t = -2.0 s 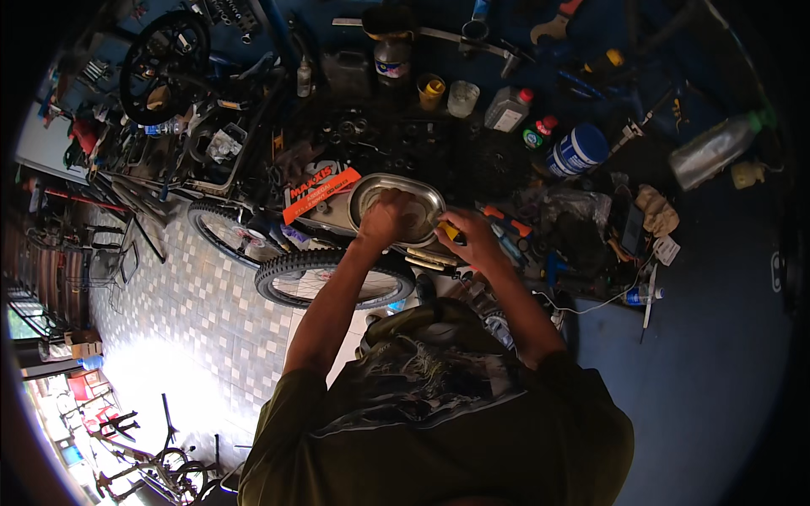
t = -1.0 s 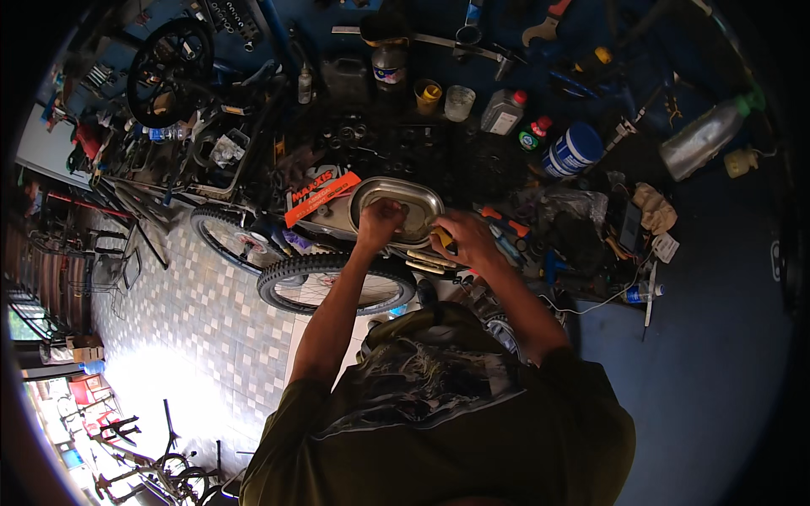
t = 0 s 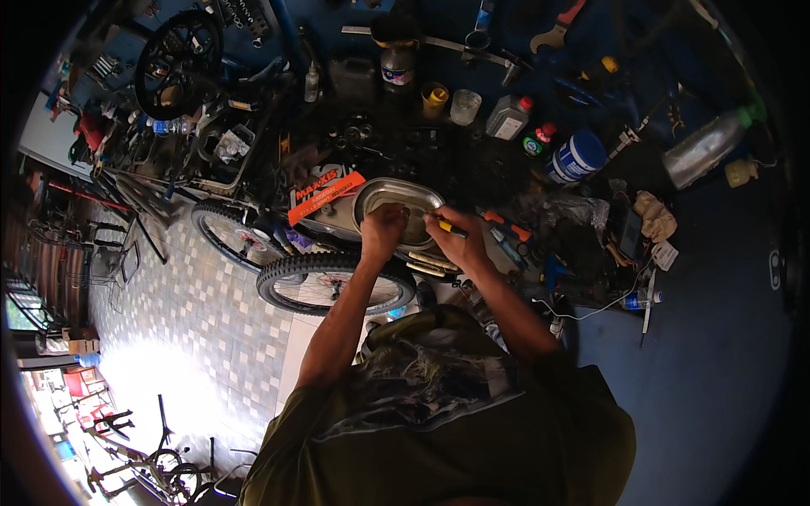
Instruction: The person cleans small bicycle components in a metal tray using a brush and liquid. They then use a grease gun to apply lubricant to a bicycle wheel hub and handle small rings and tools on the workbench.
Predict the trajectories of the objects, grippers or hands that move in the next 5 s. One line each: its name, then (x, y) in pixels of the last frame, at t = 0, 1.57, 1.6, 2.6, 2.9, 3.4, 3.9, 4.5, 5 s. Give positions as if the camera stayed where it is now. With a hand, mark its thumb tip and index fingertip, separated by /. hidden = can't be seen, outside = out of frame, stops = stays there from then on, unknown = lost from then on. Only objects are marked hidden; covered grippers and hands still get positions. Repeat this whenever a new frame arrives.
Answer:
small metal bearing ring: (405, 215) (407, 232) (408, 230) (408, 212) (402, 219) (402, 223) (404, 212) stops
right hand: (428, 219)/(431, 217) (428, 235)/(429, 225) (427, 236)/(428, 226) (423, 229)/(426, 222) (426, 232)/(430, 222) (421, 238)/(423, 224) (428, 217)/(430, 218) stops

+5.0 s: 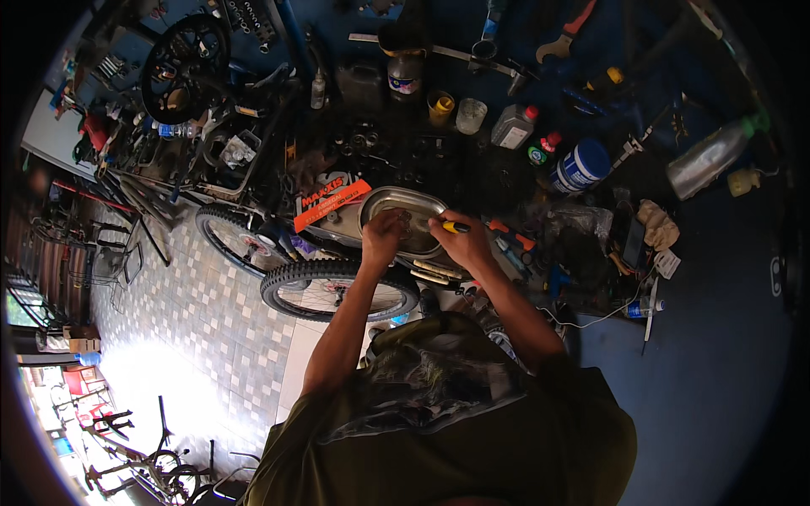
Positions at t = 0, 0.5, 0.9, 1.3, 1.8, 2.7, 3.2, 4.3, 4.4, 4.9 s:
right hand: (435, 220)/(438, 222) (440, 224)/(445, 223) (428, 227)/(430, 221) (426, 236)/(426, 226) (440, 236)/(444, 230) (429, 219)/(433, 222) (428, 215)/(434, 218) (425, 236)/(426, 225) (428, 235)/(430, 224) (437, 231)/(437, 219)

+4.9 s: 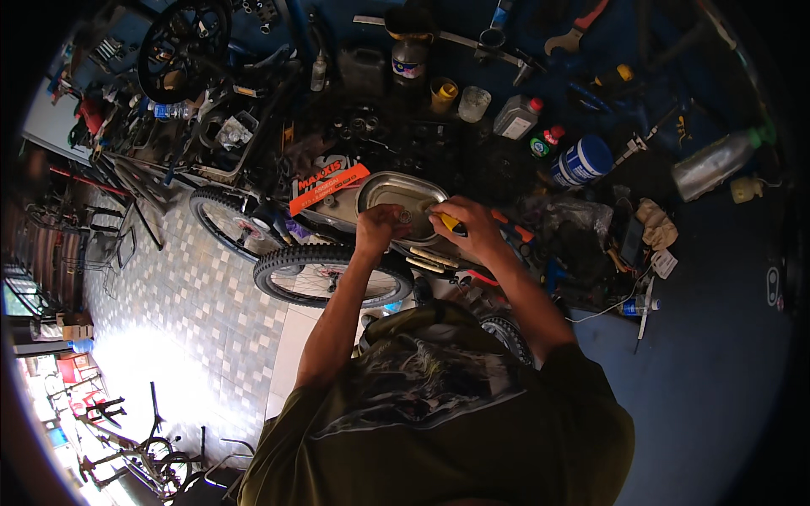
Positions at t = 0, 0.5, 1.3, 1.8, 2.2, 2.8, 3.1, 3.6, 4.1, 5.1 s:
small metal bearing ring: (404, 218) (403, 206) (404, 207) (406, 208) (402, 205) (396, 210) (402, 211) (402, 220) (388, 204) (398, 204)
left hand: (395, 219)/(400, 211) (402, 216)/(401, 202) (401, 212)/(398, 201) (402, 212)/(401, 200) (397, 213)/(398, 200) (396, 212)/(396, 201) (393, 213)/(398, 206) (394, 213)/(401, 211) (384, 209)/(386, 195) (395, 214)/(395, 200)
right hand: (435, 222)/(436, 210) (419, 210)/(419, 206) (425, 207)/(433, 209) (426, 206)/(436, 210) (433, 215)/(439, 216) (432, 203)/(432, 213) (432, 213)/(434, 212) (439, 215)/(438, 209) (424, 233)/(428, 228) (424, 208)/(428, 208)

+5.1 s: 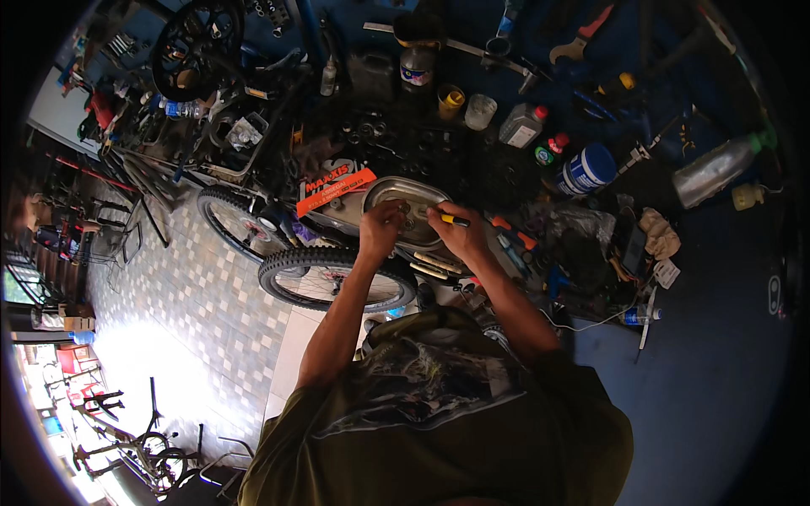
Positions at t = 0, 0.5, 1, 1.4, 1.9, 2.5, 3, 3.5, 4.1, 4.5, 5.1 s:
yellow-handled brush: (447, 218) (448, 224) (442, 226) (447, 233) (445, 216) (459, 215) (463, 228) (440, 223) stops
small metal bearing ring: (404, 207) (405, 208) (402, 217) (404, 220) (408, 210) (407, 214) (412, 222) hidden hidden hidden hidden
bicycle wheel with knobby tire: (338, 280) (338, 280) (338, 280) (338, 280) (338, 280) (338, 280) (338, 280) (338, 280) (338, 280) (338, 280) (323, 292)
black tire inflator gauge: hidden hidden hidden hidden hidden hidden hidden hidden hidden (269, 219) (288, 215)
black air hose: hidden hidden hidden hidden hidden hidden hidden (261, 390) (261, 390) (261, 390) (216, 395)
left hand: (400, 217)/(400, 204) (400, 215)/(402, 202) (393, 218)/(397, 210) (395, 219)/(400, 211) (402, 215)/(404, 202) (402, 216)/(399, 211) (416, 228)/(413, 221) (419, 230)/(416, 222) (409, 231)/(395, 212) (282, 218)/(256, 210) (298, 221)/(277, 204)
right hand: (429, 211)/(433, 212) (429, 219)/(433, 221) (425, 223)/(426, 216) (432, 234)/(438, 227) (424, 213)/(425, 211) (440, 209)/(443, 208) (449, 226)/(452, 217) (461, 227)/(441, 210) (474, 193)/(464, 179) (376, 248)/(364, 233) (336, 285)/(332, 260)

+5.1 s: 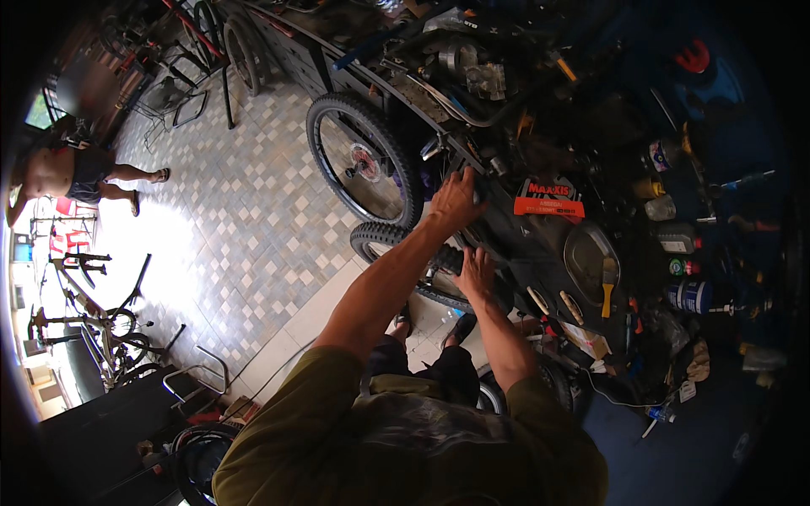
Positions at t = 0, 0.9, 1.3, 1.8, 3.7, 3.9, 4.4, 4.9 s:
bicycle wheel with knobby tire: (418, 267) (409, 282) (387, 242) (381, 210) (388, 202) stops
black tire inflator gauge: (476, 192) (224, 235) (209, 319) (262, 321) (403, 21) (391, 34) hidden hidden
black air hose: (289, 361) (330, 315) (293, 327) (322, 294) (509, 338) (513, 341) (514, 333) (517, 320)
metal air blow gun: hidden hidden hidden hidden hidden hidden (420, 23) (424, 156)
left hand: (485, 206)/(468, 173) (243, 241)/(220, 234) (225, 319)/(205, 318) (280, 328)/(252, 321) (404, 3)/(391, 23) (386, 15)/(393, 32) (424, 27)/(406, 35) (429, 152)/(413, 145)
right hand: (456, 276)/(467, 250) (454, 317)/(457, 286) (408, 253)/(420, 220) (413, 218)/(427, 192) (519, 287)/(509, 285) (536, 283)/(525, 281) (529, 271)/(521, 265) (538, 261)/(533, 247)

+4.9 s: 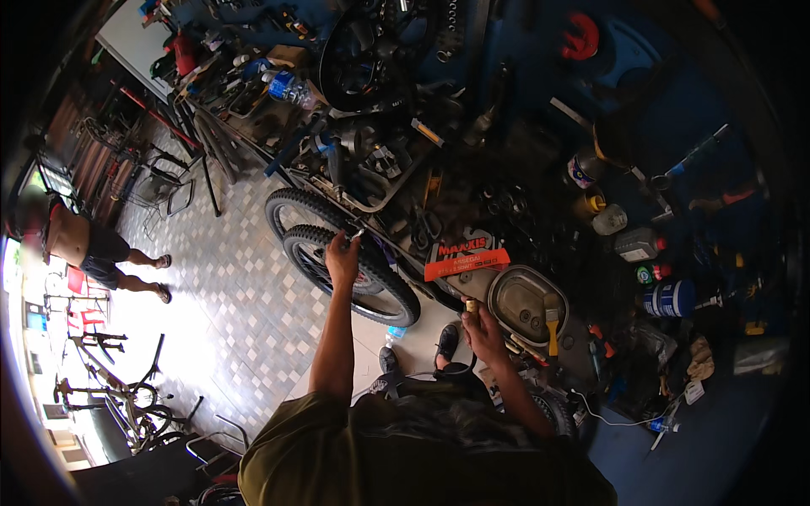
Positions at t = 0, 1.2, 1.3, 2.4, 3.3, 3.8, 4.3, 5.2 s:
black air hose: (463, 371) (336, 453) (335, 459) (443, 467) (376, 503) (358, 501) (344, 487) (345, 482)
metal air blow gun: (351, 239) (268, 394) (270, 403) (517, 399) (548, 363) (336, 463) (301, 462) (305, 459)
left hand: (353, 236)/(340, 231) (227, 379)/(254, 385) (223, 389)/(251, 396) (508, 357)/(512, 337) (474, 331)/(465, 325) (301, 442)/(304, 437) (286, 451)/(289, 447) (297, 443)/(300, 442)
right hand: (463, 316)/(460, 302) (320, 406)/(317, 391) (311, 418)/(307, 402) (508, 418)/(497, 389) (532, 385)/(525, 369) (341, 471)/(344, 458) (305, 469)/(310, 456) (307, 464)/(316, 454)

